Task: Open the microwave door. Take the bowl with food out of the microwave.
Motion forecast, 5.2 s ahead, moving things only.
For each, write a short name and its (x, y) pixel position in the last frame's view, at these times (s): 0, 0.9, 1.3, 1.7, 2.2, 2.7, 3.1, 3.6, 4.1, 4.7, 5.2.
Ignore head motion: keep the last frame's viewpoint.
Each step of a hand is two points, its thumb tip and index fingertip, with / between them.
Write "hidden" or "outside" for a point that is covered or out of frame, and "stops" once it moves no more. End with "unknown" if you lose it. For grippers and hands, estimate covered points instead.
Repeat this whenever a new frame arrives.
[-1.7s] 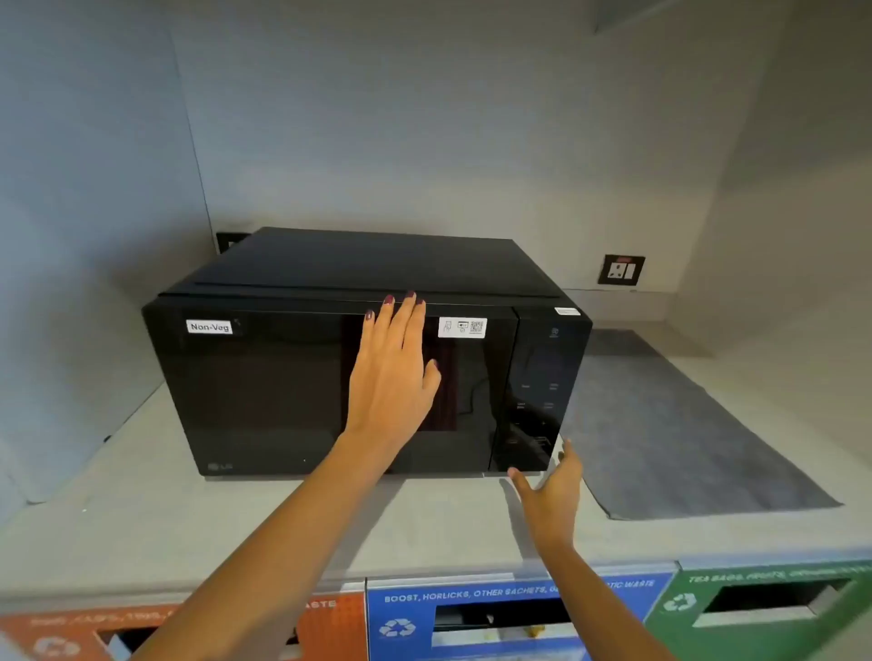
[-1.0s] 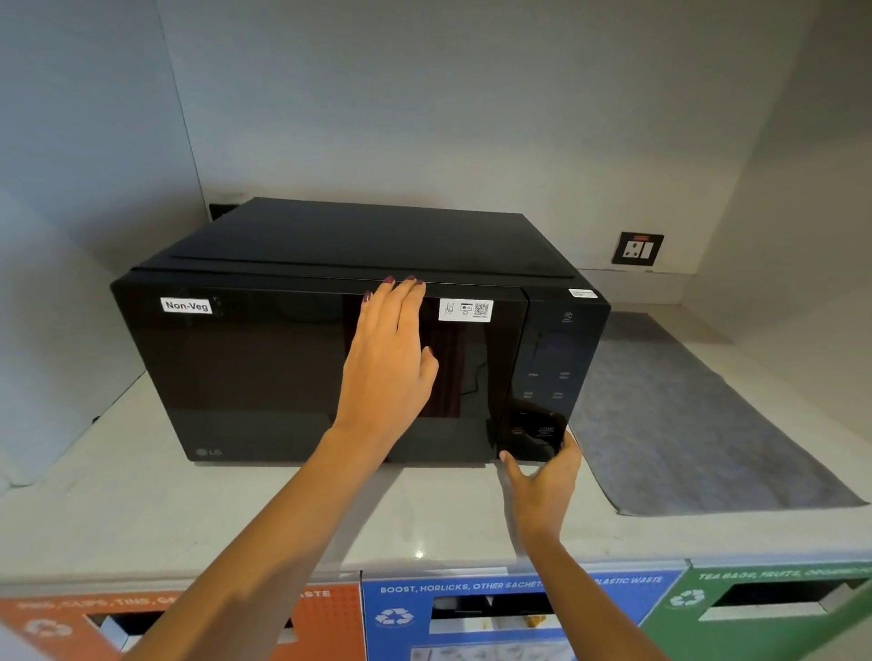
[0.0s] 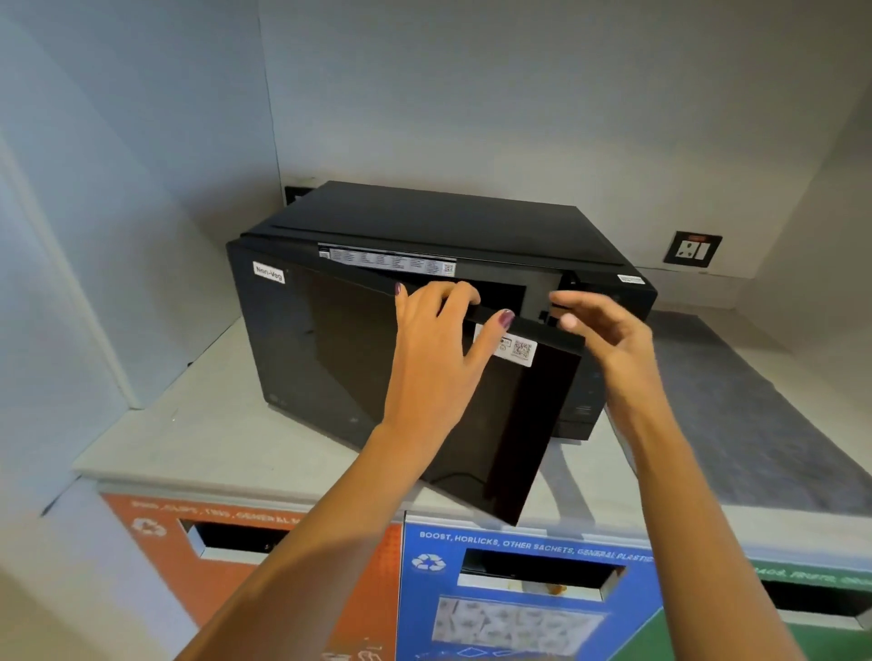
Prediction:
black microwave door: (388, 379) (209, 490) (147, 472) (178, 395) stops
glass bowl with yellow food: hidden (397, 318) (397, 318) (397, 318) (397, 318) (397, 318) (400, 316) (401, 317) (409, 330) (479, 395) (626, 426)
left hand: (505, 307)/(483, 302) (138, 430)/(186, 359) (32, 410)/(20, 307) (67, 387)/(42, 329) (320, 392)/(307, 347) (379, 350)/(362, 315) (392, 339)/(379, 303) (393, 335)/(385, 305) (400, 354)/(394, 321) (465, 424)/(459, 382) (601, 458)/(606, 417)
right hand: (563, 318)/(556, 295) (168, 354)/(133, 326) (109, 367)/(69, 313) (155, 376)/(116, 305) (378, 362)/(371, 333) (423, 350)/(438, 325) (403, 341)/(426, 307) (403, 340)/(424, 307) (414, 358)/(433, 323) (483, 431)/(511, 384) (623, 480)/(660, 423)

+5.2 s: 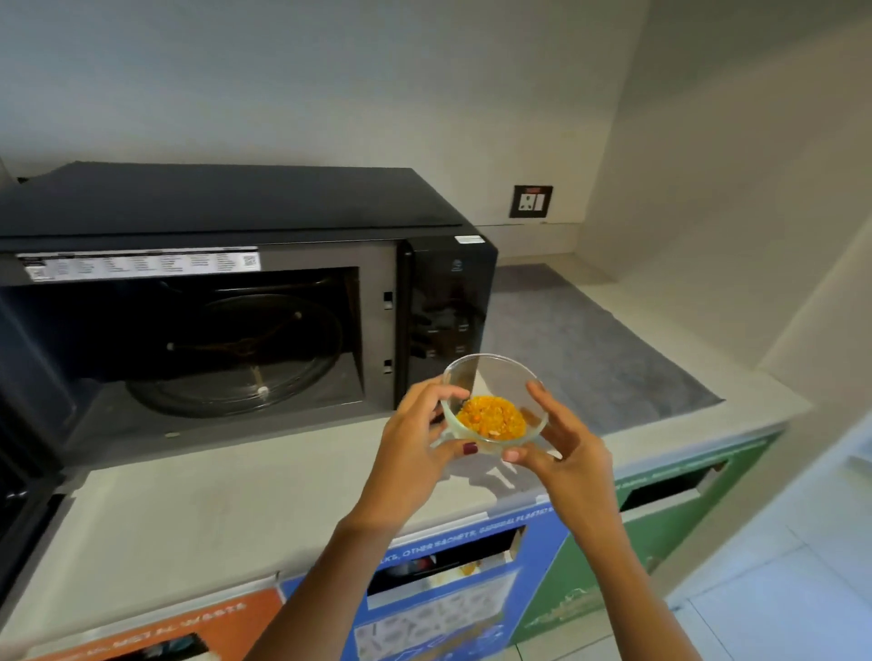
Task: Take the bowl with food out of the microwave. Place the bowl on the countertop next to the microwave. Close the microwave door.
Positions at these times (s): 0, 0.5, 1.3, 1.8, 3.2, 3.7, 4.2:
black microwave door: (16, 504) (16, 504) (16, 504) (16, 504) (16, 504) outside outside
glass bowl with yellow food: (493, 403) (565, 361) (556, 339) (558, 339) (553, 346) stops
left hand: (477, 443)/(473, 398) (548, 379)/(545, 341) (555, 356)/(525, 317) (551, 350)/(525, 313) outside unknown
right hand: (503, 458)/(526, 388) (567, 394)/(590, 352) (567, 361)/(580, 327) (573, 347)/(597, 323) outside unknown

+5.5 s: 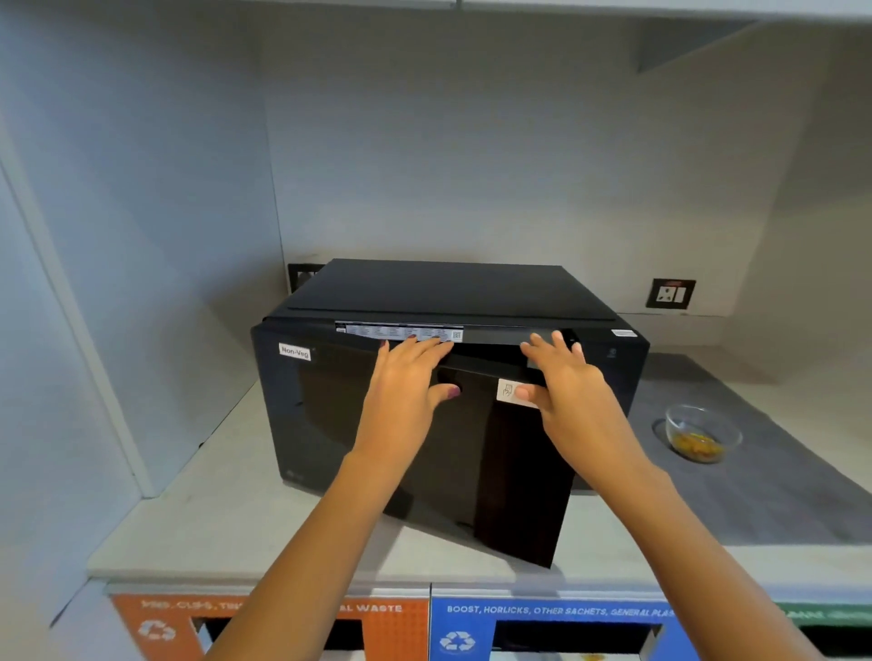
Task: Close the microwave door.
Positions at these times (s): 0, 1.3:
black microwave door: (406, 436) (412, 409)
left hand: (456, 381)/(449, 332) (444, 355)/(447, 318)
right hand: (523, 390)/(527, 336) (518, 352)/(519, 322)

